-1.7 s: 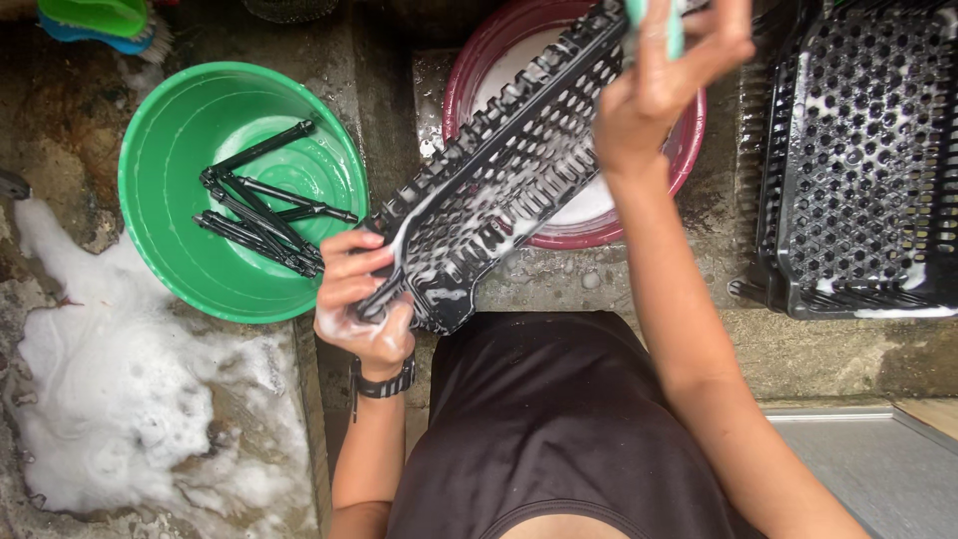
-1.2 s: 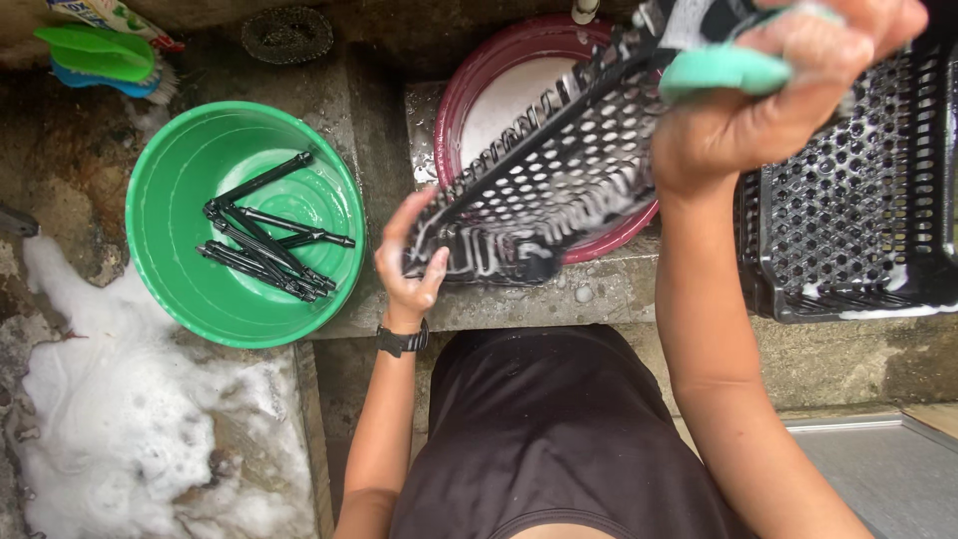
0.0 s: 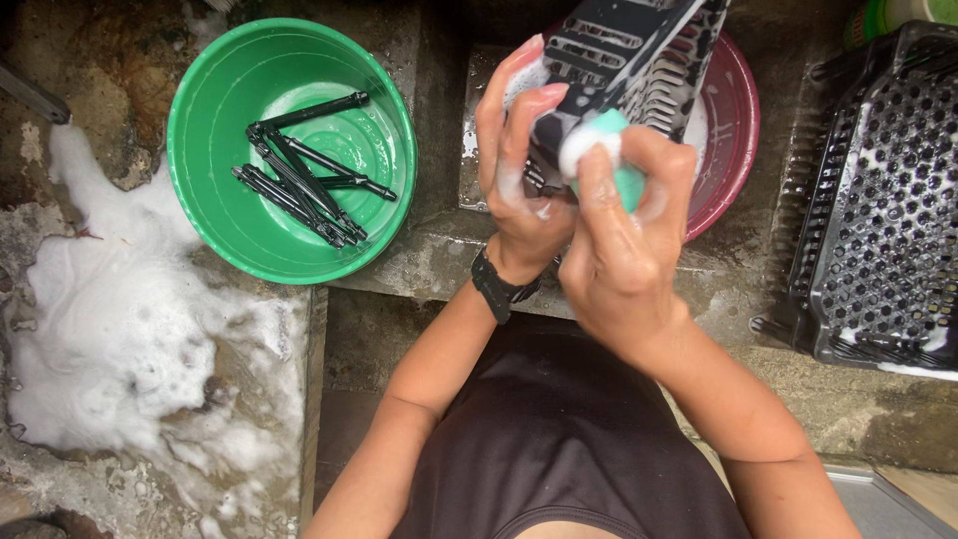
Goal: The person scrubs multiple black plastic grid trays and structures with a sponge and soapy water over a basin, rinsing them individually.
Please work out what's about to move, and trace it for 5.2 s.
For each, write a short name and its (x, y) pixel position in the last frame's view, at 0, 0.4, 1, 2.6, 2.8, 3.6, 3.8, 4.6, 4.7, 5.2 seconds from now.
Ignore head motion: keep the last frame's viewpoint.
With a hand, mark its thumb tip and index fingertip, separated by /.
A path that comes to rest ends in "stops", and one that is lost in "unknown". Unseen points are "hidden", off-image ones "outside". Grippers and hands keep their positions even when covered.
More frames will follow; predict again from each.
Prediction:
black plastic grid tray: (629, 75) (648, 89) (653, 109) (647, 127) (612, 160) (608, 162) (596, 159) (656, 165) (669, 165) (619, 130)
mint green sponge: (611, 157) (582, 216) (616, 282) (556, 179) (597, 144) (706, 54) (662, 74) (478, 119) (484, 132) (471, 184)
left hand: (609, 144)/(552, 90) (629, 151)/(560, 103) (632, 191)/(573, 172) (552, 218)/(502, 221) (561, 239)/(508, 262) (479, 227)/(438, 144) (458, 206)/(434, 143) (456, 206)/(457, 149) (457, 209)/(461, 151) (445, 168)/(438, 105)
right hand: (583, 197)/(577, 152) (580, 222)/(569, 170) (615, 279)/(604, 233) (574, 206)/(547, 170) unknown

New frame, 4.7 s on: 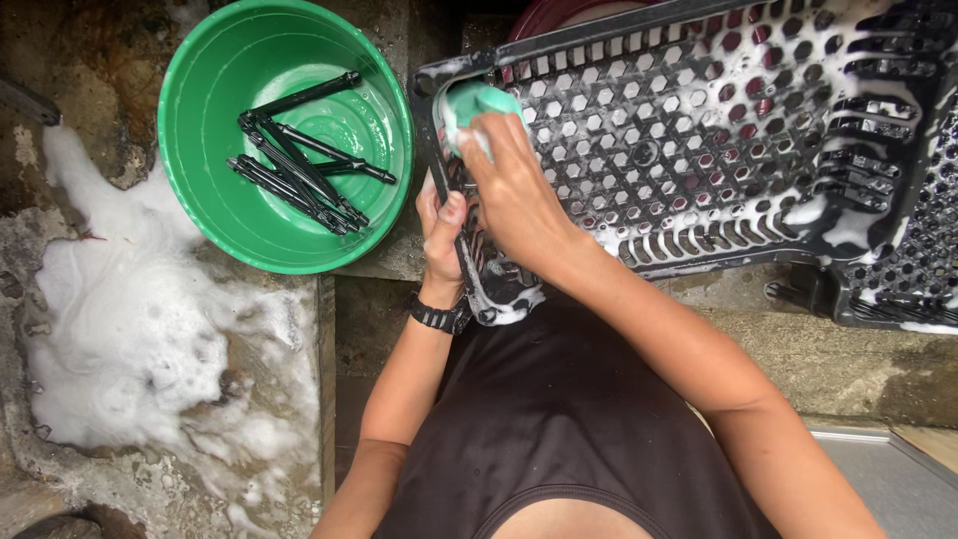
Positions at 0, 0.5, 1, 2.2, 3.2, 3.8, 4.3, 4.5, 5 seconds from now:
black plastic grid tray: (674, 135) (620, 99) (628, 108) (650, 113) (638, 112) (625, 117) (584, 111) (573, 108) (503, 113)
mint green sponge: (479, 109) (468, 165) (500, 198) (514, 197) hidden hidden (636, 161) stops
left hand: (455, 191)/(457, 132) (440, 149)/(430, 84) (452, 166)/(429, 119) (435, 130)/(459, 123) (426, 96)/(449, 107) (481, 182)/(457, 111) (425, 176)/(424, 138) (424, 184)/(422, 147) (352, 180)/(350, 142)
right hand: (487, 168)/(461, 130) (475, 216)/(454, 172) (522, 247)/(487, 218) (523, 231)/(519, 212) (505, 221)/(483, 213) (504, 213)/(487, 189) (652, 186)/(640, 175) (615, 191)/(593, 169) (611, 193)/(621, 186)

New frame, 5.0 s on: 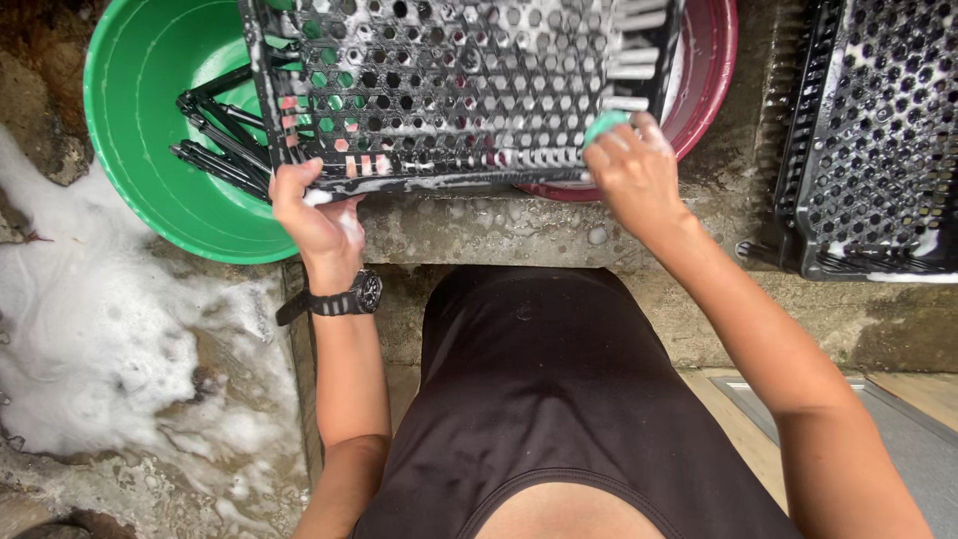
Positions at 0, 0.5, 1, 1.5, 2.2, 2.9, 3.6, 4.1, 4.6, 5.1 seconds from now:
black plastic grid tray: (464, 82) (484, 71) (511, 93) (496, 94) (498, 97) (478, 105) (489, 108) (414, 92) (403, 79) (457, 85)
mint green sponge: (606, 129) (598, 107) (590, 85) (591, 102) (599, 137) (614, 142) (630, 148) (625, 71) (631, 27) (555, 62)
left hand: (307, 164)/(304, 124) (487, 145)/(412, 113) (483, 149)/(430, 103) (460, 127)/(407, 95) (428, 113)/(399, 77) (415, 108)/(401, 75) (424, 127)/(412, 99) (404, 134)/(331, 114) (420, 129)/(324, 129) (503, 167)/(429, 134)
right hand: (585, 161)/(594, 154) (514, 218)/(519, 189) (592, 107)/(579, 99) (610, 114)/(595, 121) (597, 161)/(587, 151) (580, 167)/(579, 170) (637, 161)/(628, 153) (619, 85)/(622, 58) outside (583, 1)/(560, 38)

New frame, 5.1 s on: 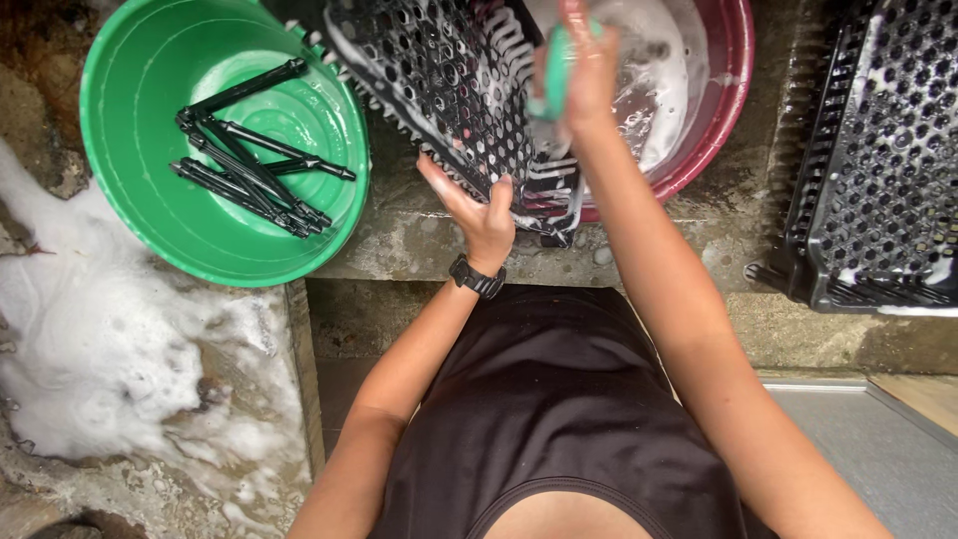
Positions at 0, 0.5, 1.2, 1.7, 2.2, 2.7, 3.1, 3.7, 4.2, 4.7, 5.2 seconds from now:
black plastic grid tray: (457, 97) (404, 94) (315, 97) (361, 87) (405, 82) (424, 82) (470, 76) (500, 59) (500, 59) outside (499, 81)
mint green sponge: (558, 70) (558, 51) (558, 16) (528, 86) (528, 90) (536, 164) (615, 99) (607, 42) outside hidden hidden
left hand: (503, 179)/(427, 144) (483, 183)/(390, 151) (467, 198)/(425, 169) (450, 206)/(369, 166) (463, 180)/(380, 145) (477, 165)/(390, 125) (528, 136)/(441, 117) (610, 147)/(628, 143) outside outside (457, 47)/outside

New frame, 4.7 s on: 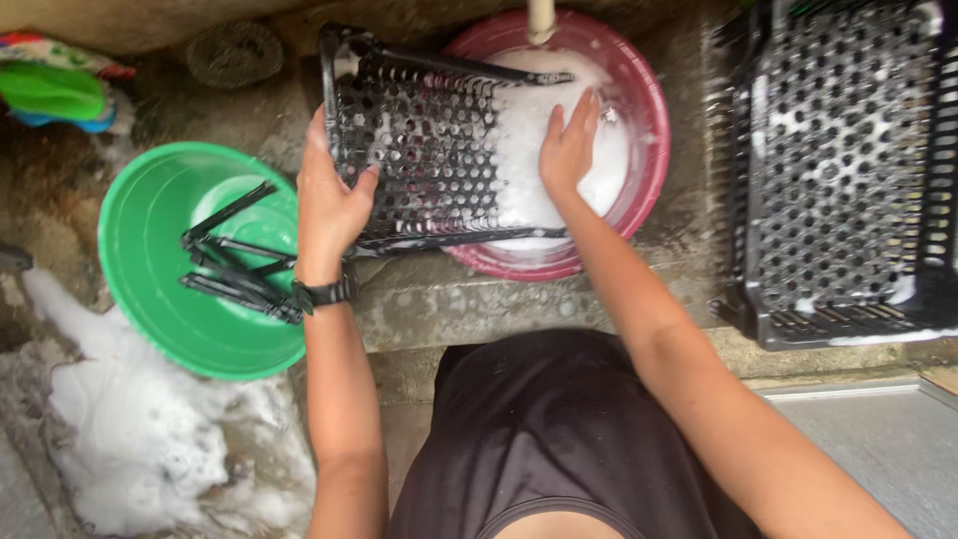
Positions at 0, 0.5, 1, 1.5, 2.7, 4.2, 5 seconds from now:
black plastic grid tray: (427, 150) (397, 220) (420, 213) (384, 213) (472, 169) (404, 229) (427, 229)
green plastic basin: (214, 260) (214, 260) (214, 260) (214, 260) (166, 353) (104, 372) (104, 372)
left hand: (366, 165)/(313, 93) (336, 224)/(285, 191) (335, 221)/(301, 186) (332, 262)/(271, 224) (274, 292)/(271, 251) (335, 248)/(289, 232) (297, 277)/(282, 202)
right hand: (582, 109)/(575, 95) (482, 138)/(455, 132) (412, 201)/(403, 162) (572, 152)/(547, 146) (406, 285)/(405, 266) (374, 147)/(354, 147) (483, 269)/(484, 267)

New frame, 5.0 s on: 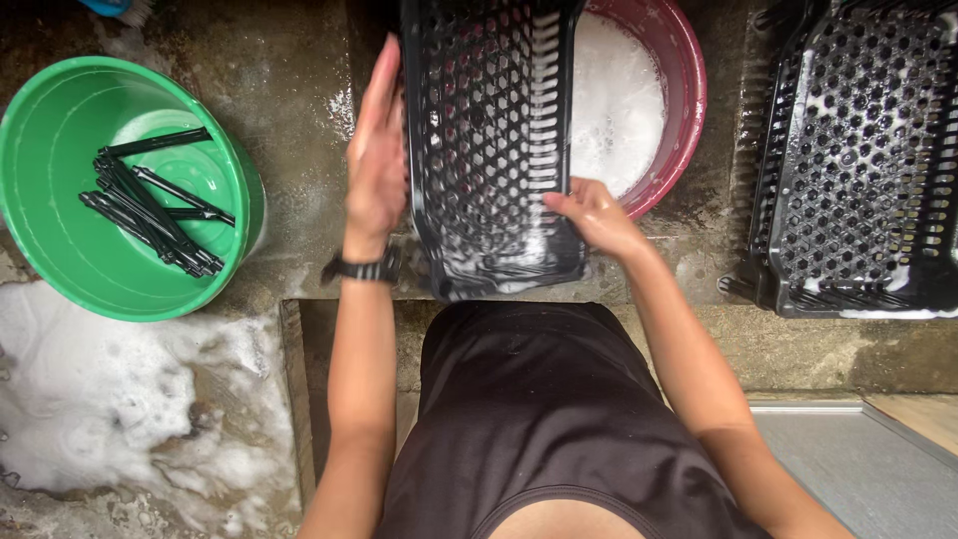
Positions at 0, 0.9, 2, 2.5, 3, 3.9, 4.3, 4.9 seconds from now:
black plastic grid tray: (491, 142) (497, 109) (462, 131) (484, 94) (434, 110) (452, 119) (454, 123) (483, 121)
left hand: (383, 139)/(371, 51) (401, 107)/(376, 53) (480, 124)/(409, 34) (289, 154)/(317, 78) (318, 169)/(298, 131) (310, 144)/(346, 163) (339, 155)/(375, 159) (347, 151)/(384, 163)
right hand: (542, 199)/(539, 199) (476, 88)/(445, 111) (509, 51)/(504, 32) (664, 88)/(634, 93) (642, 65)/(627, 64) (664, 82)/(655, 86) (597, 55)/(554, 58) (535, 121)/(526, 100)

